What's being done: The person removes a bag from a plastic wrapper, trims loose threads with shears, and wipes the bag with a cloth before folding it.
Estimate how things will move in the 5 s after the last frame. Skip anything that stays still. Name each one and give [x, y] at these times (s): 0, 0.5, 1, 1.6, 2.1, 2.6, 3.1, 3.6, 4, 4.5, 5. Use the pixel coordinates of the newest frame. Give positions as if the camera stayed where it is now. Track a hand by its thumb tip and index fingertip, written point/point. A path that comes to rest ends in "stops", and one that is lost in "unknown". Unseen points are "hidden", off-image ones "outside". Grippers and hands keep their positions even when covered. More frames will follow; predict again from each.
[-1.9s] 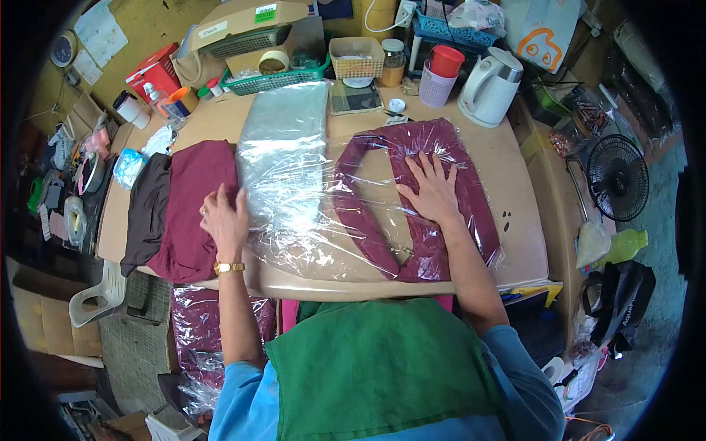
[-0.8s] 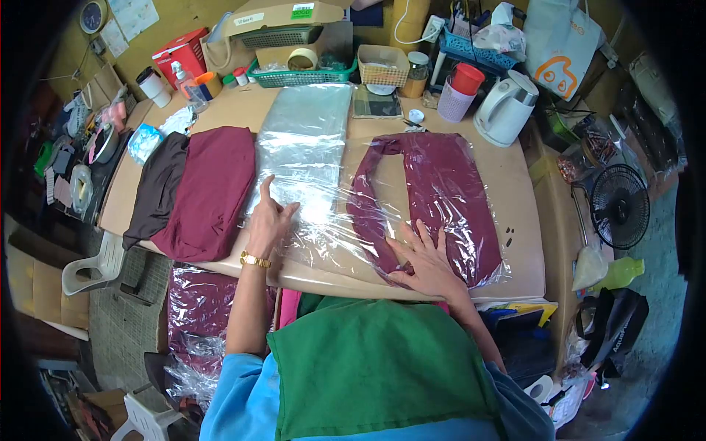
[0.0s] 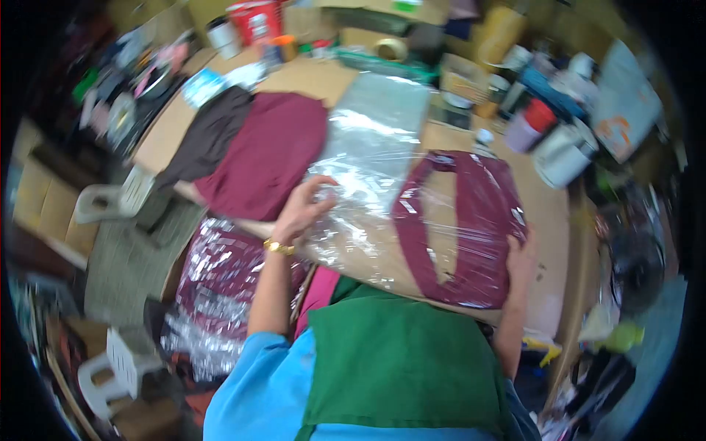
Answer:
maroon bag in clear plastic wrapper: [447, 229] [221, 260] [239, 281] [230, 273] stops
maroon shoulder bag with dark brown lining: [254, 152] [254, 152] [254, 152] [256, 139] [351, 143] [398, 197] [415, 210] [448, 227] [450, 232] [472, 234] [482, 239]
small black thread snips: [483, 150] [483, 150] [483, 150] [483, 150] [475, 138] [478, 141] [488, 181] [494, 230] [459, 221] [450, 193] [454, 216]
left hand: [333, 199]/[335, 181] [166, 322]/[162, 314] [210, 324]/[195, 323] [260, 188]/[257, 174] [398, 211]/[409, 176] [423, 261]/[429, 219] [401, 228]/[397, 192] [383, 249]/[386, 236] [381, 132]/[374, 128] [394, 176]/[404, 175] [407, 195]/[412, 194]
right hand: [514, 232]/[530, 221] [259, 238]/[252, 236] [310, 294]/[301, 282] [496, 152]/[498, 147] [476, 145]/[479, 143] [488, 137]/[493, 139] [489, 155]/[485, 160] [490, 233]/[493, 233] [437, 215]/[442, 214] [431, 192]/[438, 197] [434, 211]/[444, 210]

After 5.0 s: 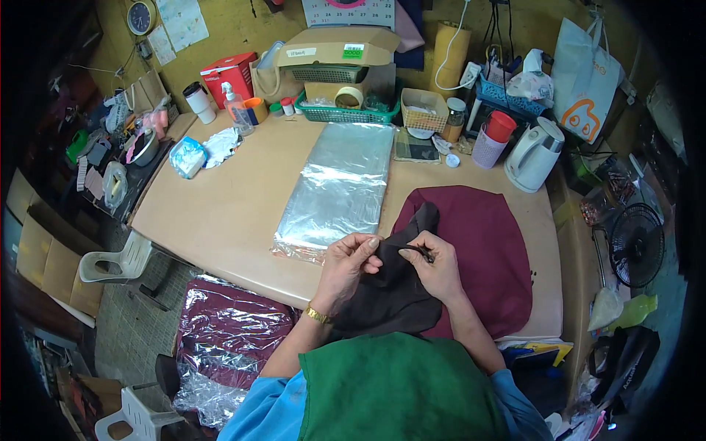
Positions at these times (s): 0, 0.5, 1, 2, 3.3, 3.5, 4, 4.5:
maroon shoulder bag with dark brown lining: [458, 265] [476, 266] [475, 266] [458, 264] [467, 261] [462, 264] [432, 269] [435, 266]
small black thread snips: [419, 251] [405, 250] [400, 251] [417, 245] [384, 243] [415, 248] [425, 218] [439, 224]
left hand: [372, 241]/[378, 239] [370, 240]/[378, 246] [378, 243]/[381, 255] [377, 241]/[375, 246] [356, 244]/[362, 249] [358, 248]/[363, 256] [366, 234]/[362, 215] [384, 239]/[383, 226]
right hand: [401, 250]/[410, 247] [409, 258]/[414, 241] [406, 254]/[414, 258] [394, 241]/[409, 249] [391, 245]/[396, 243] [388, 239]/[398, 234] [402, 210]/[409, 225] [416, 214]/[422, 227]

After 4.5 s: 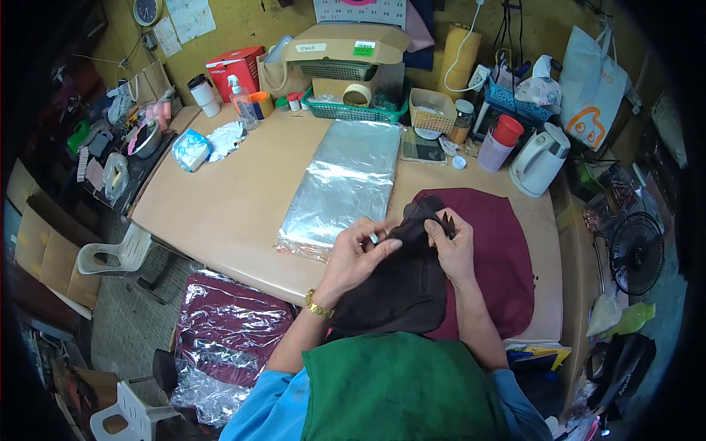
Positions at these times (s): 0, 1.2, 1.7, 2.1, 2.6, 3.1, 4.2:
maroon shoulder bag with dark brown lining: [441, 268] [451, 240] [453, 237] [460, 236] stops
small black thread snips: [448, 226] [434, 251] [442, 244] [428, 252] [406, 263] [404, 267] [372, 272]
left hand: [394, 240]/[393, 226] [285, 235]/[293, 252] [362, 284]/[354, 294] [375, 291]/[371, 294] [367, 296]/[367, 280] [374, 280]/[377, 266] [354, 267]/[363, 274]
right hand: [427, 216]/[432, 229] [430, 250]/[432, 239] [437, 242]/[441, 233] [411, 246]/[410, 229] [390, 257]/[395, 257] [396, 260]/[398, 256] [387, 278]/[388, 279]

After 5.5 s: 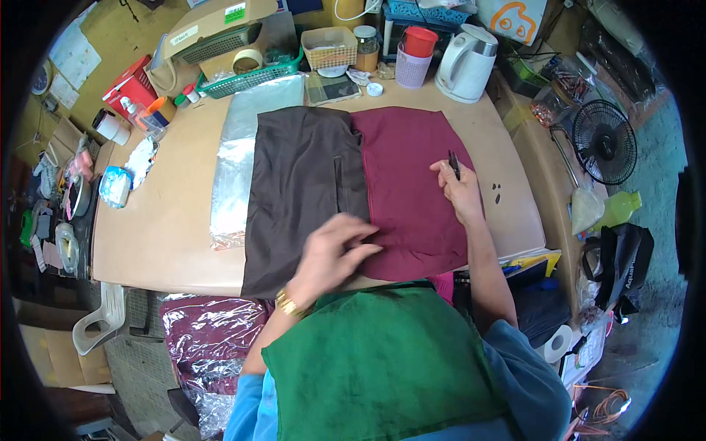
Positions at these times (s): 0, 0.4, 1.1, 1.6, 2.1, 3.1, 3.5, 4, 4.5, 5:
maroon shoulder bag with dark brown lining: [362, 196] [362, 196] [358, 198] [362, 192] [365, 206] [367, 158] [279, 154] [300, 207] [284, 216] [293, 216]
small black thread snips: [453, 165] [445, 173] [466, 211] [449, 158] hidden hidden hidden [369, 108] stops
left hand: [376, 249]/[373, 228] [339, 237]/[335, 236] [257, 262]/[246, 278] [391, 299]/[382, 296] [345, 306]/[344, 289] [275, 164]/[265, 135] [354, 170]/[347, 109] [377, 226]/[380, 210] [372, 198]/[365, 160] [340, 223]/[312, 162]
right hand: [441, 161]/[431, 168] [433, 168]/[425, 177] [449, 209]/[458, 206] [431, 152]/[434, 150] [352, 109]/[362, 90] [467, 49]/[406, 2] [389, 148]/[389, 133] [392, 187]/[390, 167] [378, 183]/[368, 161] [333, 191]/[331, 165]

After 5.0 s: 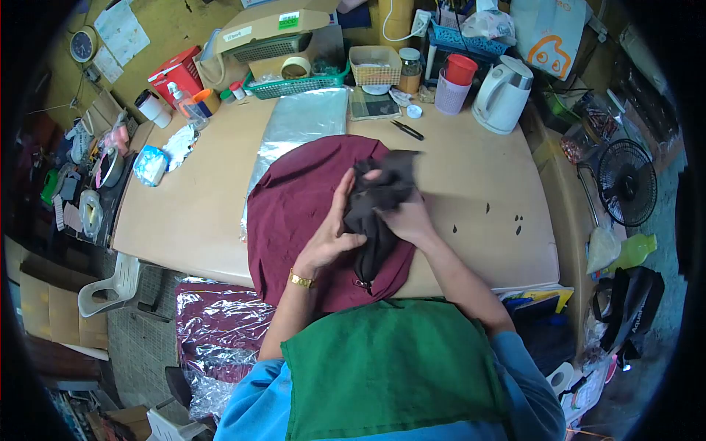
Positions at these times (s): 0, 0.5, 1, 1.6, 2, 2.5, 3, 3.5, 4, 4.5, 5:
maroon shoulder bag with dark brown lining: [325, 220] [316, 223] [291, 216] [334, 215] [344, 217] [344, 218] [359, 206] [366, 174] [429, 158] [434, 236] [520, 185]
left hand: [369, 232]/[351, 173] [295, 202]/[310, 190] [301, 200]/[307, 182] [370, 214]/[369, 206] [378, 231]/[359, 215] [374, 218]/[359, 217] [394, 227]/[386, 225] [410, 237]/[395, 243] [385, 242]/[386, 228] [348, 193]/[374, 176] [373, 243]/[371, 216]
right hand: [366, 202]/[367, 178] [389, 217]/[388, 213] [391, 283]/[379, 262] [388, 220]/[395, 193] [426, 211]/[423, 199] [423, 213]/[418, 202] [385, 210]/[383, 184] [404, 158]/[389, 133] [484, 120]/[472, 94] [474, 217]/[468, 181] [509, 281]/[506, 231]

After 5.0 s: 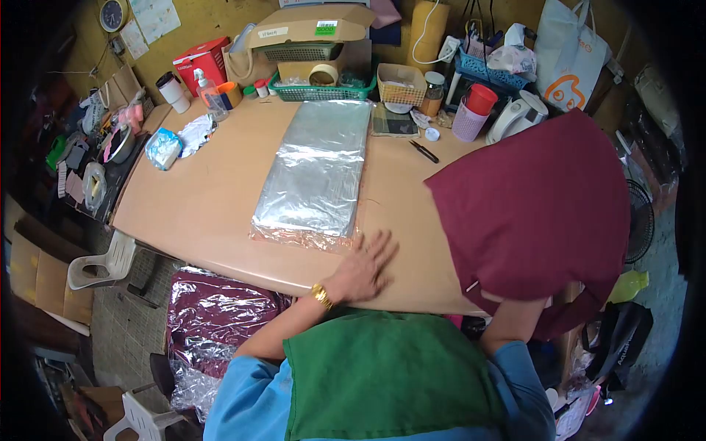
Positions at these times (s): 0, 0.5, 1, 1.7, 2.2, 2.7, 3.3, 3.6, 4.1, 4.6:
maroon shoulder bag with dark brown lining: [529, 215] [449, 203] [425, 241] [410, 248] [415, 252] [452, 222] [407, 215] [391, 208] [385, 199] [382, 209]
left hand: [384, 255]/[385, 230] [389, 249]/[394, 225] [373, 267]/[366, 217] [381, 204]/[383, 195] [392, 214]/[392, 202] [338, 202]/[342, 203] [386, 241]/[379, 235] [367, 248]/[362, 242] [349, 236]/[349, 222] [382, 255]/[382, 250]
right hand: [511, 301]/[512, 256] [469, 205]/[468, 182] [421, 262]/[411, 239] [400, 274]/[393, 253] [391, 276]/[386, 256] [429, 219]/[428, 202] [438, 203]/[439, 189] [392, 238]/[391, 225] [415, 241]/[418, 227] [373, 280]/[381, 248]

